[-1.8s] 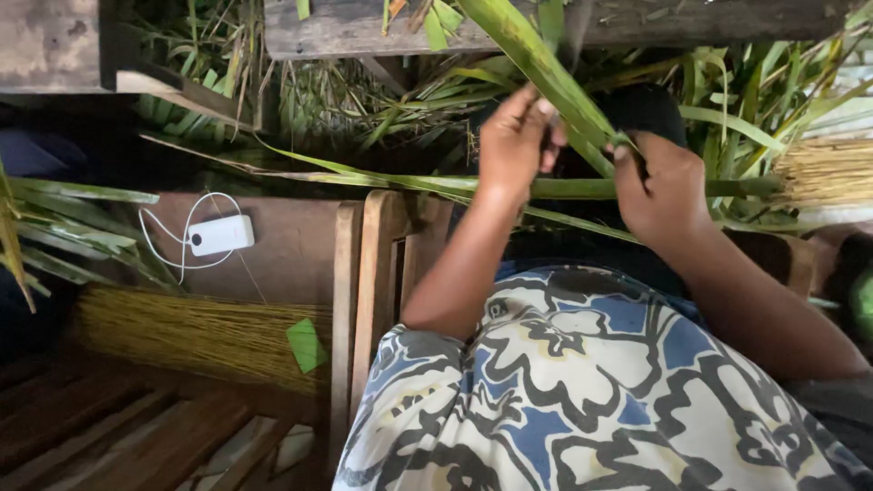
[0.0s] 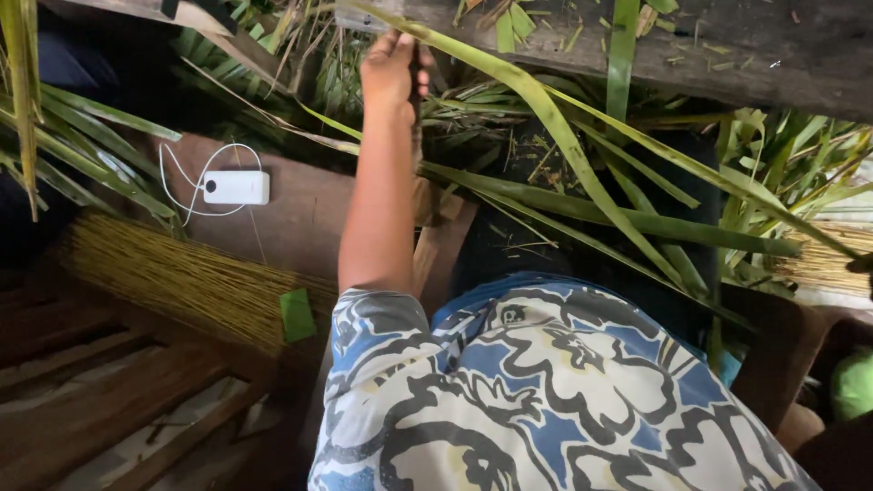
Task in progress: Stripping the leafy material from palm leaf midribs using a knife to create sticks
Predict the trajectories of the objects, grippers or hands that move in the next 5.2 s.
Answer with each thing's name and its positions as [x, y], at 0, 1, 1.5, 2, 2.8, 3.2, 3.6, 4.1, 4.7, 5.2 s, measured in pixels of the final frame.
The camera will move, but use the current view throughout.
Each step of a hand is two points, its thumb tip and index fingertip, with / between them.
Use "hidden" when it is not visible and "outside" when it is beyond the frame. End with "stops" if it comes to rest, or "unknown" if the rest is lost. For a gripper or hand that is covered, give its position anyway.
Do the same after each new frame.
long-bladed knife: [413, 61] [252, 77] [199, 191] [610, 199] [643, 220] [637, 204] [639, 225] [640, 206] [602, 152] [565, 124]
palm leaf with thin midrib: [628, 132] hidden hidden [604, 126] [597, 135] [546, 121] [580, 136] [620, 137] [593, 128] [568, 136]
wide green leaf strip: [566, 139] [474, 166] [531, 183] stops
left hand: [408, 40]/[410, 34] [256, 104]/[247, 95] [266, 141]/[245, 111] [571, 214]/[574, 214] [601, 234]/[632, 207] [602, 230]/[629, 204] [602, 236]/[632, 220] [605, 218]/[620, 184] [574, 174]/[586, 146] [548, 141]/[554, 121]

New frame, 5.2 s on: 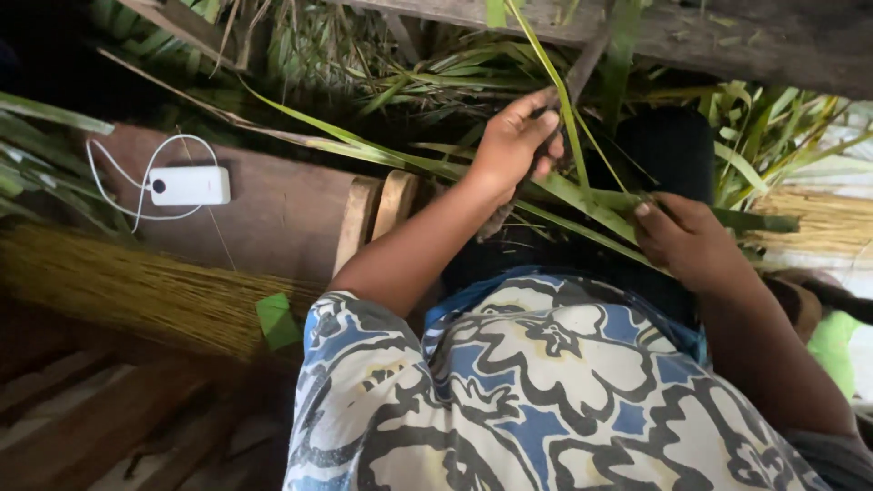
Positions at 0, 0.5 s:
long-bladed knife: [567, 95] [516, 69]
left hand: [550, 116]/[554, 92] [511, 76]/[509, 50]
right hand: [639, 206]/[652, 234] [687, 225]/[682, 242]

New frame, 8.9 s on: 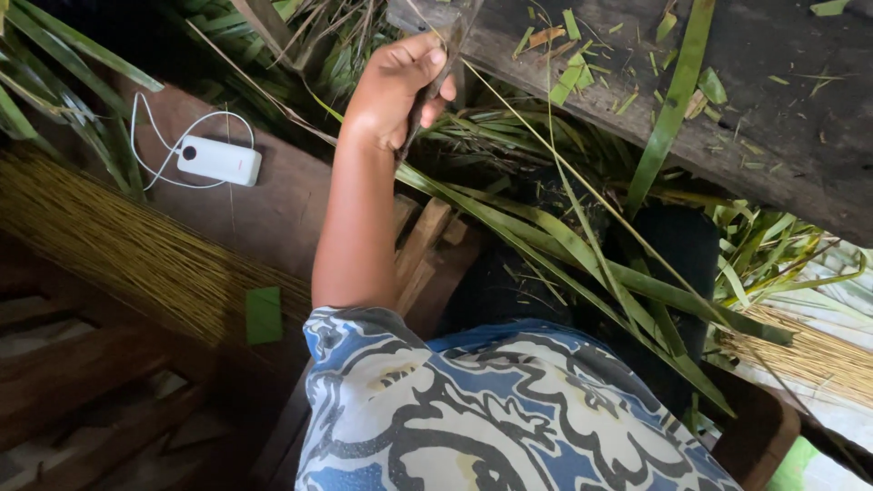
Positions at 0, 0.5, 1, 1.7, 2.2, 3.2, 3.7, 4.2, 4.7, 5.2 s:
long-bladed knife: [447, 55] [448, 46] [634, 155] [661, 222] [666, 223] [649, 206] [667, 235] [653, 203] [579, 126] [612, 178]
palm leaf with thin midrib: [614, 214] [616, 204] [631, 198] [655, 217] [649, 191] [660, 206] [662, 185] [645, 174] [642, 189] [683, 182]
left hand: [441, 51]/[460, 51] [442, 44]/[461, 39] [592, 171]/[608, 159] [631, 243]/[650, 211] [634, 244]/[660, 200] [625, 226]/[646, 179] [638, 252]/[669, 205] [620, 225]/[648, 181] [566, 145]/[585, 100] [595, 193]/[617, 141]

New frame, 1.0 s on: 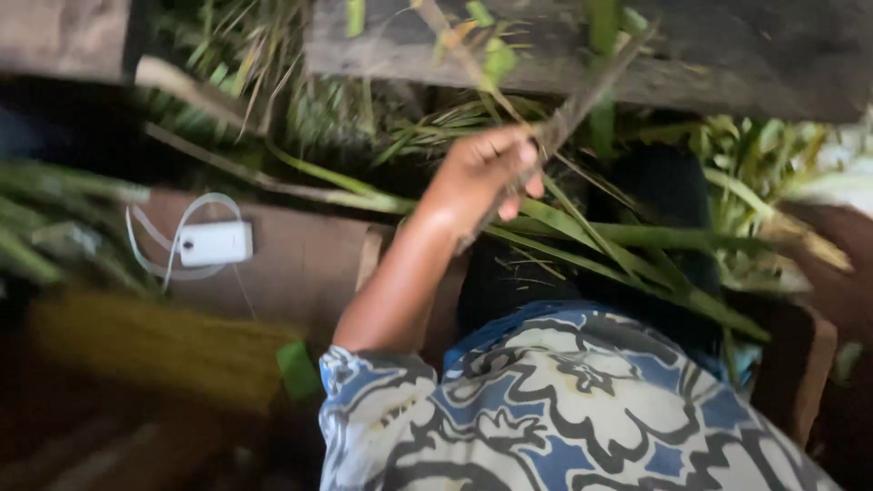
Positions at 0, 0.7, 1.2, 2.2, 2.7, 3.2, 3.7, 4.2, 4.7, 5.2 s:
long-bladed knife: [562, 125] [612, 179] [614, 180] [593, 168] [615, 192] [594, 165] [502, 114] [547, 153] [598, 182] [540, 148]
palm leaf with thin midrib: [573, 166] [605, 176] [590, 154] [602, 166] [597, 145] [580, 140] [582, 153] [620, 135] [583, 151] [584, 154]
left hand: [527, 152]/[541, 135] [589, 207]/[600, 171] [590, 209]/[603, 159] [575, 195]/[584, 143] [590, 217]/[611, 162] [569, 195]/[585, 145] [495, 136]/[500, 88] [534, 173]/[542, 117] [571, 208]/[595, 158] [525, 167]/[539, 113]

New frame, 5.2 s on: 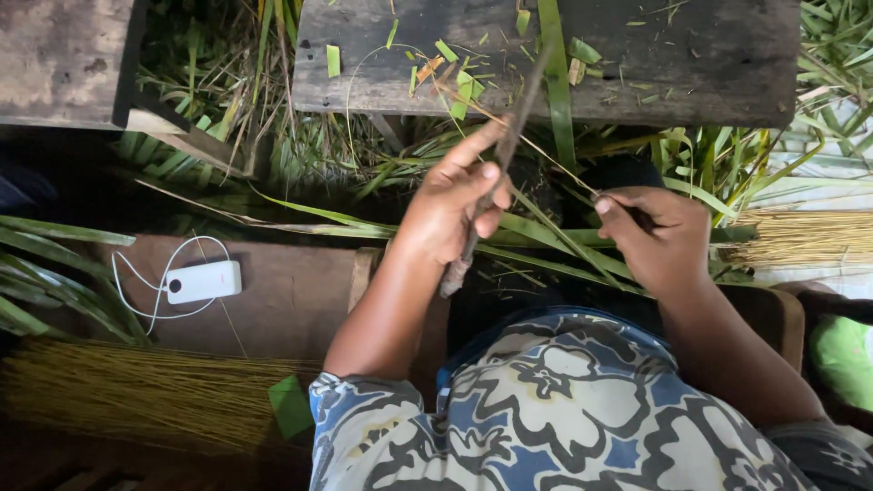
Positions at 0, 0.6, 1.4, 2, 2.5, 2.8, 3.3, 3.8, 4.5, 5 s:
long-bladed knife: [505, 153] [537, 178] [551, 175] [478, 140] [557, 178] [553, 173] [467, 128] [355, 125] [536, 168] [422, 131]
palm leaf with thin midrib: [546, 155] [580, 155] [570, 169] [545, 157] [566, 164] [542, 146] [536, 156] [621, 139] [546, 153] [603, 155]
left hand: [493, 170]/[500, 122] [520, 199]/[532, 146] [535, 201]/[553, 150] [470, 160]/[468, 105] [536, 206]/[555, 149] [535, 199]/[550, 149] [459, 156]/[456, 104] [362, 118]/[340, 72] [524, 188]/[535, 139] [427, 128]/[423, 87]
right hand: [604, 204]/[604, 198] [615, 181]/[614, 177] [598, 195]/[599, 193] [606, 204]/[607, 200] [605, 194]/[605, 195] [597, 203]/[595, 199] [610, 208]/[609, 200] [654, 172]/[650, 176] [601, 191]/[602, 188] [636, 187]/[632, 187]

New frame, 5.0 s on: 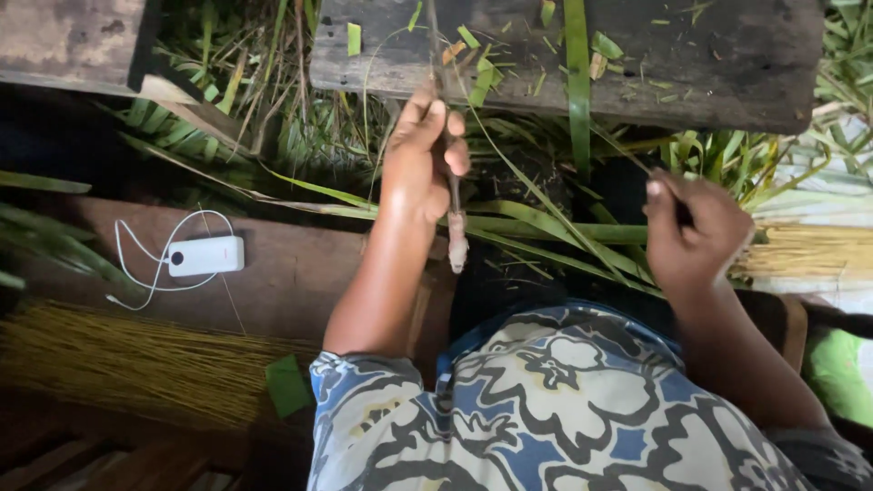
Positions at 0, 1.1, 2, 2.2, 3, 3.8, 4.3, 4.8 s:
long-bladed knife: [442, 116] [573, 176] [601, 188] [600, 204] [559, 148] [436, 104] [497, 114] [587, 160]
palm leaf with thin midrib: [621, 150] [601, 137] [560, 150] [558, 171] [556, 130] [633, 45] outside [554, 92]
left hand: [448, 113]/[446, 73] [556, 195]/[569, 138] [570, 212]/[595, 167] [567, 226]/[596, 182] [542, 177]/[550, 133] [437, 113]/[428, 88] [496, 134]/[496, 105] [560, 193]/[582, 137]
right hand: [652, 183]/[648, 184] [626, 182]/[617, 176] [600, 186]/[592, 203] [606, 189]/[616, 221] [601, 197]/[590, 195] unknown

